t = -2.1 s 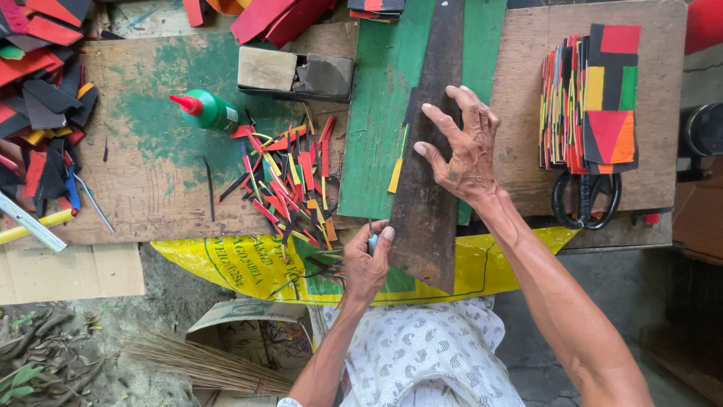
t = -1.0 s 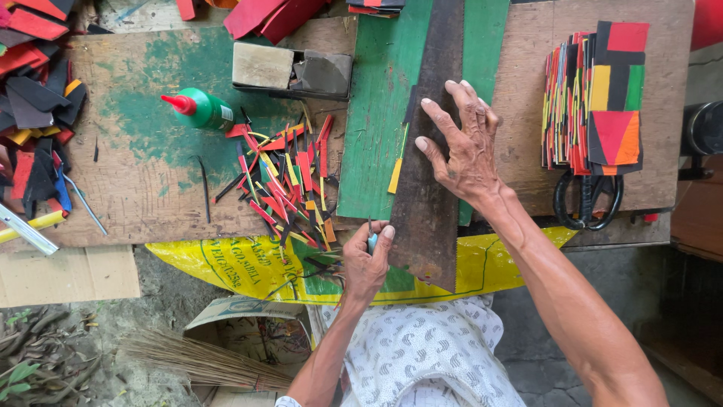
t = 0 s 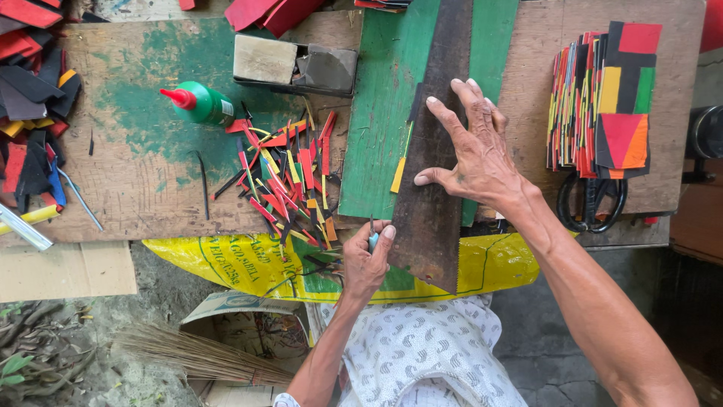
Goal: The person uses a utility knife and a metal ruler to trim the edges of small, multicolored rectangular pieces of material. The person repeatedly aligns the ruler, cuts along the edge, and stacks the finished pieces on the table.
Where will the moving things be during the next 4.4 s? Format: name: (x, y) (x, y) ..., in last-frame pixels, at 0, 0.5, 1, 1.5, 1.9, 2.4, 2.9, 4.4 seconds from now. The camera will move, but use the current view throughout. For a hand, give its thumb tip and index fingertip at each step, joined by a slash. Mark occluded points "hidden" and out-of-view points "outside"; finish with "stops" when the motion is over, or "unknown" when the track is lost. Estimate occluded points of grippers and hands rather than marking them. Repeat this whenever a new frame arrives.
blue utility knife: (374, 241) (376, 240) (375, 239) (297, 186) (333, 148) (308, 130) (315, 103) (318, 97)
metal saw blade used as a ruler: (436, 156) (438, 157) (437, 155) (438, 139) stops
left hand: (391, 228)/(394, 227) (393, 230)/(393, 223) (392, 229)/(395, 229) (302, 146)/(308, 140) (326, 107)/(340, 126) (317, 109)/(331, 126) (319, 105)/(318, 109) (324, 106)/(318, 105)

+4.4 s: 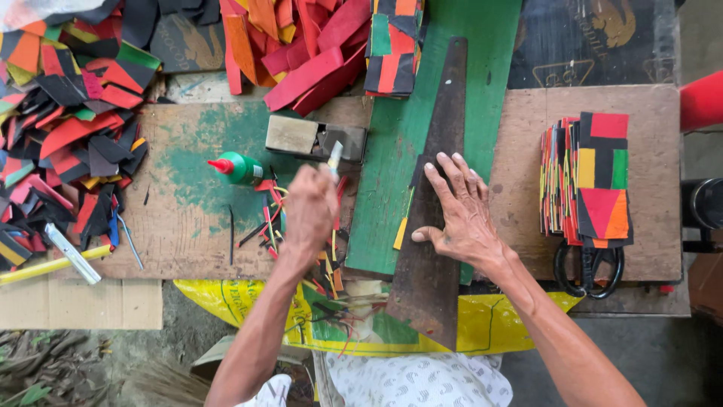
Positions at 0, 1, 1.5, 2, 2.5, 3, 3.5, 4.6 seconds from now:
blue utility knife: (333, 170) (344, 261) (416, 181) (418, 182) (416, 179) (417, 185) (408, 227) (396, 269)
left hand: (337, 176)/(334, 175) (346, 270)/(350, 261) (416, 182)/(418, 176) (420, 185)/(419, 188) (419, 188)/(418, 192) (419, 196)/(417, 197) (409, 238)/(408, 227) (398, 280)/(397, 266)
right hand: (414, 239)/(429, 166) (417, 237)/(428, 172) (423, 236)/(426, 168) (428, 231)/(426, 167) (432, 230)/(425, 168) (432, 228)/(426, 168) (421, 236)/(425, 168) (408, 248)/(424, 168)

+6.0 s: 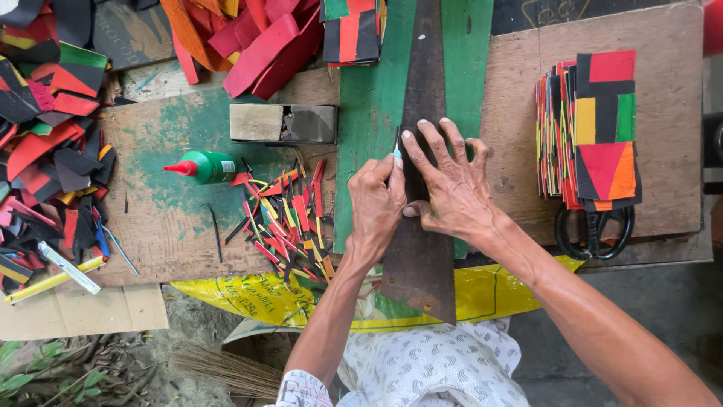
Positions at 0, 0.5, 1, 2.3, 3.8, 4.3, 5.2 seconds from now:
blue utility knife: (398, 156) (396, 157) (393, 195) (390, 227) (382, 169) (396, 150) (390, 192)
left hand: (399, 160)/(399, 163) (399, 168)/(399, 173) (396, 204)/(395, 206) (391, 240)/(391, 234) (385, 174)/(389, 164) (396, 154)/(396, 152) (393, 200)/(392, 204)
right hand: (413, 214)/(407, 137) (418, 210)/(404, 138) (411, 215)/(404, 138) (402, 228)/(407, 139) (404, 218)/(401, 137) (407, 212)/(405, 132) (410, 215)/(403, 137)

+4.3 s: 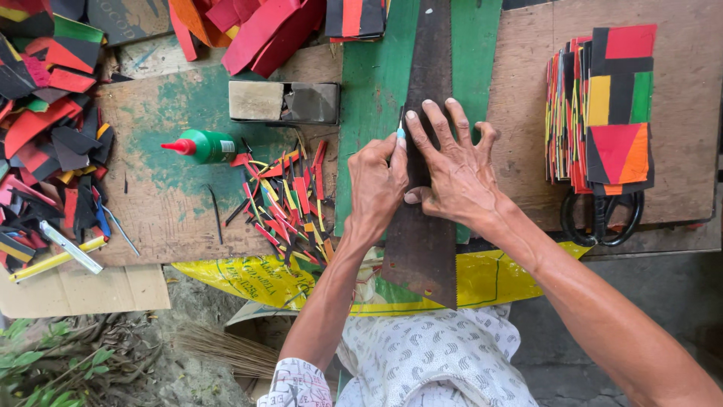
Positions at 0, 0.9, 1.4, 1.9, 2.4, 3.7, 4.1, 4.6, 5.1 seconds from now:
blue utility knife: (401, 135) (394, 178) (389, 210) (393, 212) (389, 242) (373, 201) (325, 207) (378, 274) (323, 286)
metal saw blade used as a ruler: (426, 154) (424, 160) (423, 162) (427, 164) (426, 162) (427, 156) (428, 157) (430, 159) (376, 161)
thin yellow and black offcut strip: hidden hidden hidden hidden hidden (393, 168) (362, 156) (358, 179) (358, 179)
left hand: (401, 138)/(402, 136) (398, 186)/(396, 191) (392, 224)/(391, 221) (395, 226)/(393, 218) (390, 251)/(390, 239) (387, 201)/(381, 209) (336, 196)/(335, 202) (396, 267)/(392, 267) (327, 267)/(343, 252)
right hand: (411, 199)/(411, 116) (414, 202)/(409, 121) (408, 206)/(405, 125) (410, 211)/(397, 138) (410, 207)/(398, 134) (407, 202)/(410, 118) (406, 203)/(413, 118) (410, 189)/(441, 106) (424, 170)/(433, 100)

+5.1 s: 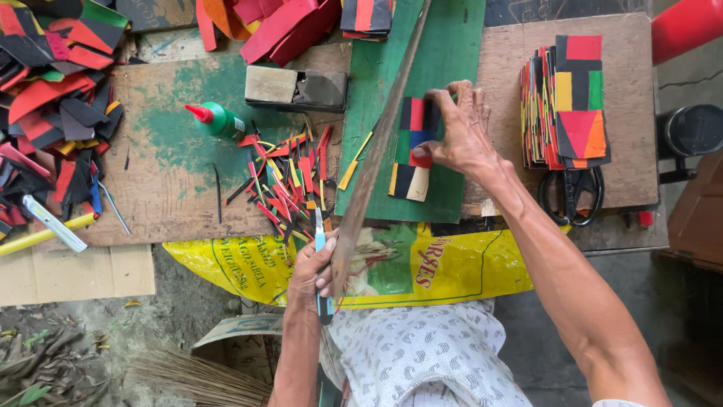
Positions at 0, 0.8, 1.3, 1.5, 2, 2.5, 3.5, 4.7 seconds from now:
blue utility knife: (322, 262) (357, 253) (351, 275) (348, 271) (359, 258) (362, 236) (363, 237) (331, 243)
metal saw blade used as a ruler: (380, 147) (420, 152) (418, 145) (425, 144) (423, 160) (428, 146) (430, 155) (386, 95)
patchwork piece with blue and cream patches: (415, 148) (615, 104) (595, 103) stops
patchwork piece with orange, black, green and red patches: (366, 15) (366, 15) (366, 15) (366, 15) (366, 15) outside outside (424, 161)
thin yellow and black offcut strip: (358, 156) (358, 156) (352, 162) (339, 178) stops
left hand: (328, 242)/(343, 232) (375, 239)/(376, 239) (348, 249)/(362, 249) (346, 250)/(359, 250) (369, 241)/(374, 239) (378, 224)/(379, 227) (380, 226)/(382, 227) (336, 224)/(350, 222)
right hand: (421, 157)/(431, 96) (650, 59)/outside (357, 159)/(363, 116) (347, 174)/(348, 126) (406, 78)/(401, 57) (381, 24)/outside outside (435, 210)/(439, 178)

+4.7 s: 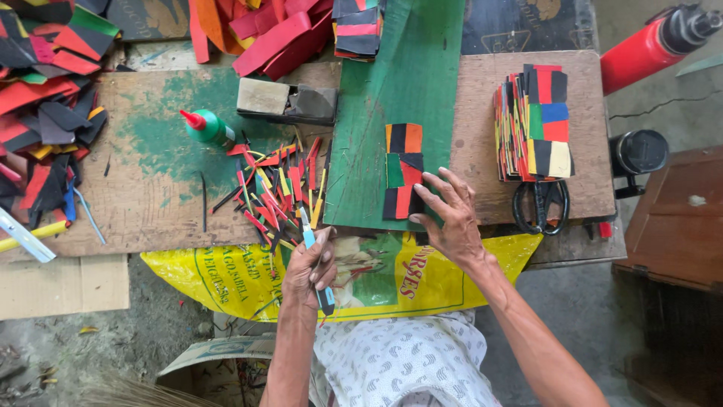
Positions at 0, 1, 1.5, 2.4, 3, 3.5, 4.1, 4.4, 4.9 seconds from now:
blue utility knife: (314, 258) (322, 257) (353, 269) (352, 265) (309, 263) (321, 270) (350, 269) stops
metal saw blade used as a ruler: (364, 113) (365, 132) (403, 177) (391, 176) (364, 183) (379, 184) (395, 177) stops
patchwork piece with orange, black, green and red patches: (403, 171) (390, 166) (371, 161) (371, 161) (399, 164) (412, 138) (372, 163) stops
left hand: (319, 238)/(332, 236) (327, 236)/(340, 234) (369, 255)/(372, 251) (367, 252)/(366, 240) (327, 257)/(330, 244) (339, 267)/(342, 254) (367, 259)/(367, 249) stops
right hand: (414, 220)/(417, 188) (386, 214)/(402, 181) (432, 158)/(436, 137) (387, 165)/(392, 133) (399, 139)/(405, 115) (417, 122)/(413, 111) (387, 161)/(391, 133) stops

